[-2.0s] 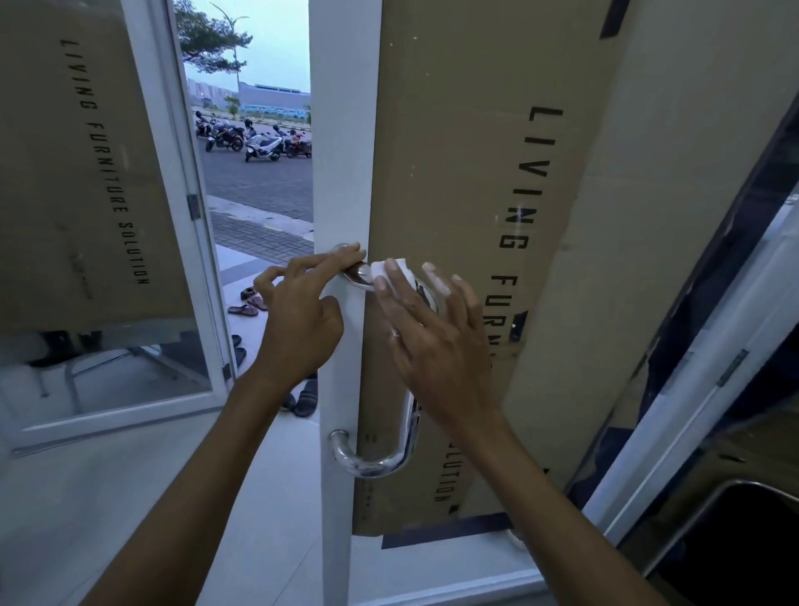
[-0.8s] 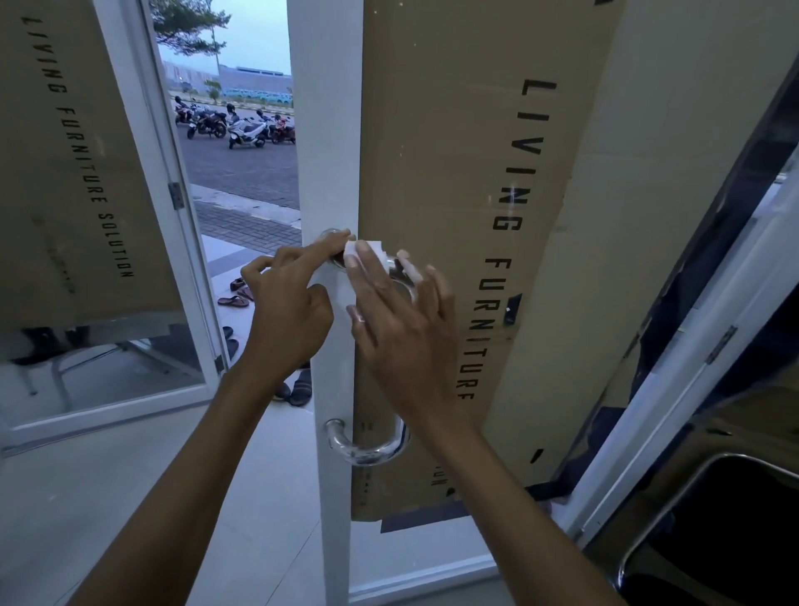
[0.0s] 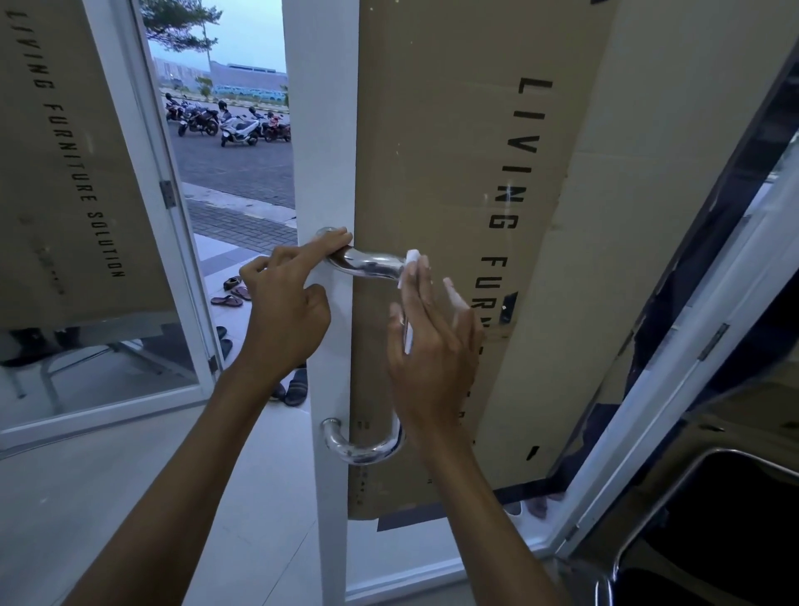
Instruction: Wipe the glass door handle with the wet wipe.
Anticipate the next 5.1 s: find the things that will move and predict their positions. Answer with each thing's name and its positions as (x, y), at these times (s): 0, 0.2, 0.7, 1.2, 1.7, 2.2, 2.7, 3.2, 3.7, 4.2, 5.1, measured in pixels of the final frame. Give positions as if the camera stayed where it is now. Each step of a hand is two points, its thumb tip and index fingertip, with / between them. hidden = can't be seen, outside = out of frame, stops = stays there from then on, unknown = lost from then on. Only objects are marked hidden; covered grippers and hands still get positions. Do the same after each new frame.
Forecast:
white wet wipe: (411, 260) (386, 253) (394, 262) (409, 272) (417, 273) (359, 253) (400, 254) (379, 248) (359, 243) (369, 246) (388, 252)
left hand: (308, 298)/(341, 238) (309, 292)/(340, 236) (308, 294)/(339, 236) (310, 295)/(342, 235) (307, 297)/(341, 235) (310, 294)/(340, 235) (308, 263)/(315, 201) (301, 266)/(311, 214) (341, 261)/(352, 226) (347, 259)/(356, 246) (339, 255)/(355, 245)
right hand: (405, 308)/(421, 264) (379, 295)/(388, 252) (385, 311)/(397, 265) (396, 323)/(412, 274) (395, 325)/(416, 275) (349, 301)/(358, 251) (380, 291)/(391, 245) (327, 246)/(327, 248) (373, 262)/(379, 236) (416, 288)/(421, 252) (378, 280)/(370, 242)

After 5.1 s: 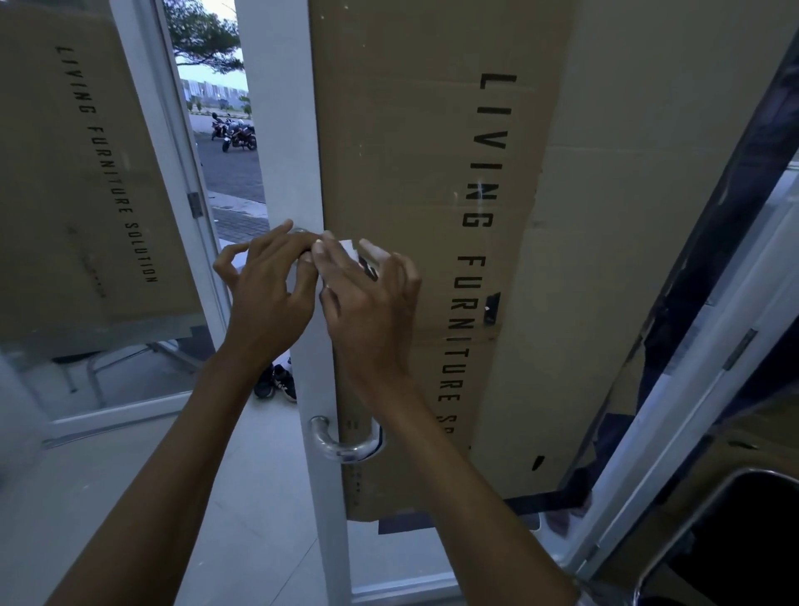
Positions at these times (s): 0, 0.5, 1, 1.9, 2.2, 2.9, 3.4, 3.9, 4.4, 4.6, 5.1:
white wet wipe: (346, 251) (382, 271) (384, 278) (394, 291) (388, 274) (398, 320) (398, 312) (381, 282) (396, 315) (398, 349) (398, 344)
right hand: (336, 279)/(328, 242) (388, 299)/(394, 263) (369, 308)/(392, 265) (391, 317)/(402, 283) (384, 299)/(394, 262) (393, 342)/(403, 319) (395, 337)/(404, 309) (368, 306)/(369, 269) (395, 339)/(404, 311) (396, 365)/(405, 342) (396, 364)/(405, 343)

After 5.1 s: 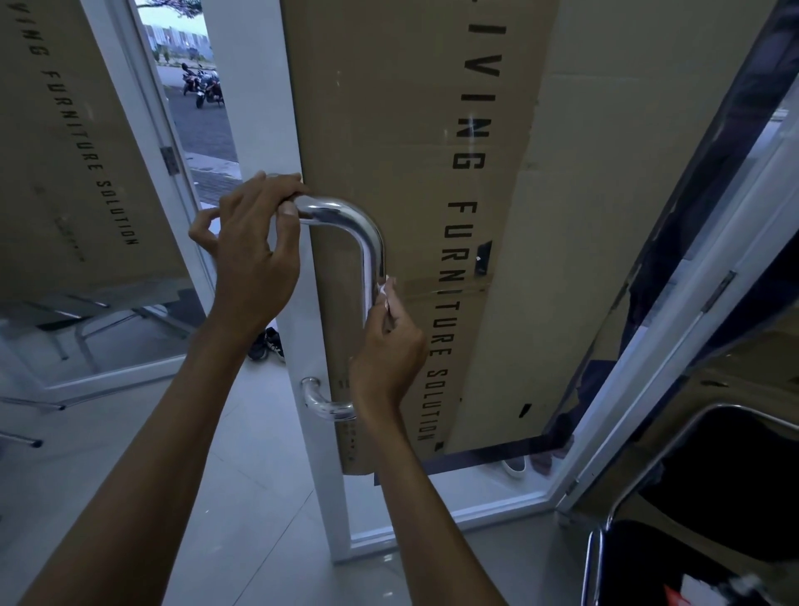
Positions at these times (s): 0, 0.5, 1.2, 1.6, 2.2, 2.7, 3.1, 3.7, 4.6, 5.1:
white wet wipe: (385, 287) (383, 313) (383, 320) (384, 324) (382, 310) (381, 322) (382, 319) (380, 238) (381, 332) (380, 368)
right hand: (382, 307)/(391, 287) (380, 324)/(388, 307) (381, 330)/(387, 315) (381, 335)/(386, 320) (381, 322)/(388, 305) (379, 335)/(386, 319) (379, 332)/(387, 315) (377, 267)/(390, 237) (377, 347)/(385, 332) (376, 376)/(381, 358)

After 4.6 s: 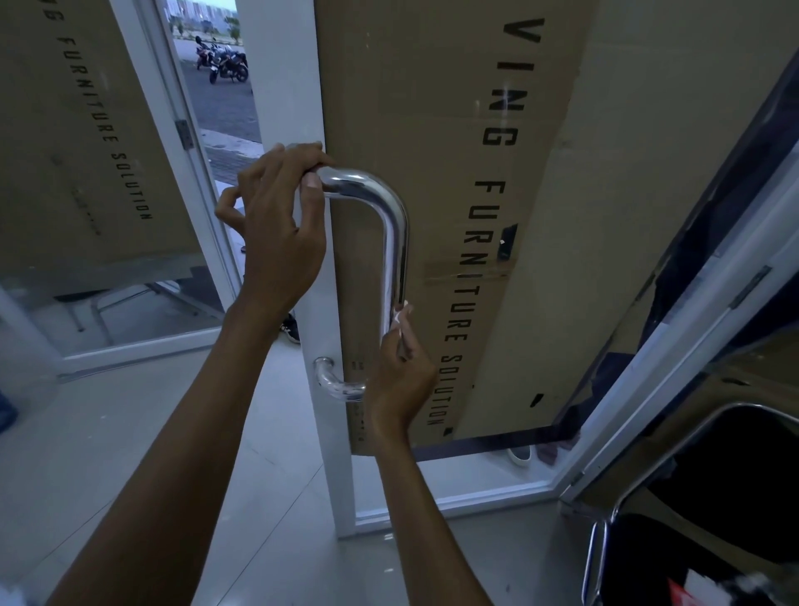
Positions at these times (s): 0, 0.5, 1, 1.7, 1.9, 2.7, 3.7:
white wet wipe: (399, 314) (397, 350) (401, 324) (352, 157) (315, 188) (286, 194) (310, 194)
left hand: (304, 178)/(322, 164) (302, 179)/(323, 162) (305, 182)/(324, 164) (312, 181)/(340, 185) (307, 182)/(337, 185) (288, 192)/(292, 198) (294, 194)/(317, 184)
right hand: (395, 329)/(403, 314) (392, 358)/(398, 340) (407, 325)/(402, 318) (375, 184)/(372, 147) (335, 206)/(329, 175) (355, 191)/(358, 155) (389, 197)/(358, 157)

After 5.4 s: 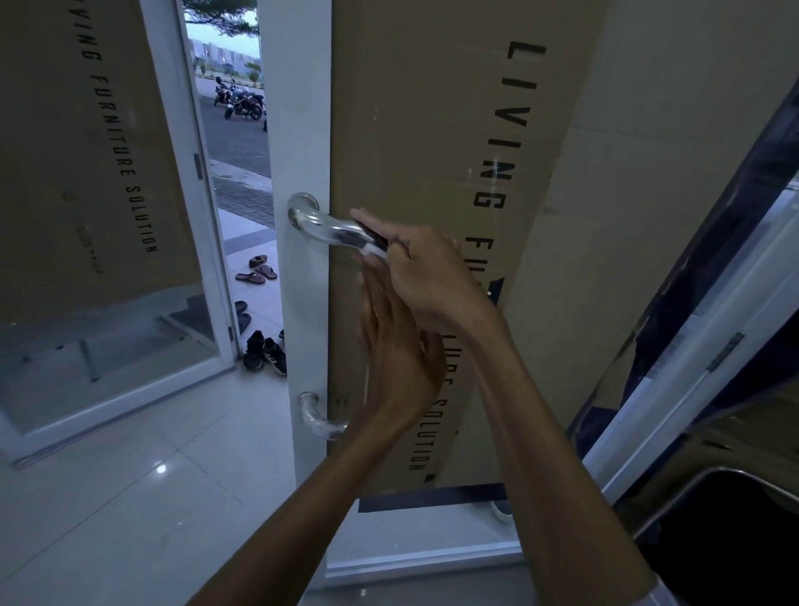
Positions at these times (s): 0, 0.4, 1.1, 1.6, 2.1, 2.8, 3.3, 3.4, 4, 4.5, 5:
white wet wipe: (373, 252) (364, 249) (348, 231) (319, 248) (316, 243) (318, 246) (375, 279) (373, 275) (373, 303) (385, 316) (381, 297)
left hand: (428, 318)/(383, 273) (423, 310)/(374, 258) (404, 287)/(332, 240) (318, 247)/(336, 245) (313, 245)/(329, 234) (318, 245)/(333, 236) (363, 288)/(373, 309) (363, 278)/(375, 299) (366, 315)/(374, 327) (399, 352)/(371, 311) (376, 308)/(368, 294)
right hand: (393, 246)/(357, 212) (395, 241)/(356, 211) (400, 243)/(355, 213) (394, 238)/(353, 209) (375, 243)/(357, 205) stops

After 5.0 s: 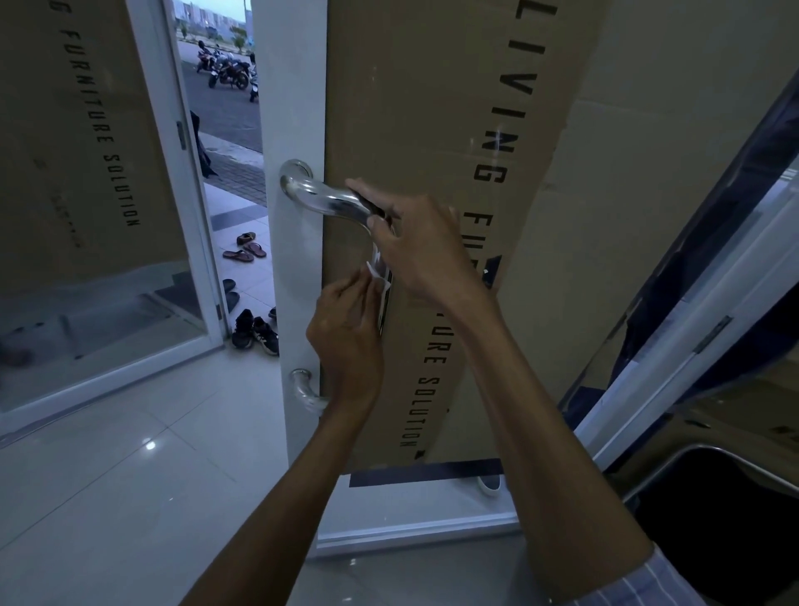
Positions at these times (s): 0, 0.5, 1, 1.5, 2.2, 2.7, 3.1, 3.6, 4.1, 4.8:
white wet wipe: (377, 272) (377, 280) (375, 291) (375, 306) (375, 310) (373, 324) (374, 321) (374, 281) (373, 276) (372, 267)
left hand: (371, 283)/(363, 269) (374, 292)/(363, 275) (372, 300)/(362, 287) (376, 311)/(364, 311) (377, 318)/(362, 320) (373, 337)/(358, 335) (375, 329)/(359, 330) (379, 286)/(367, 290) (376, 281)/(387, 294) (371, 282)/(378, 259)

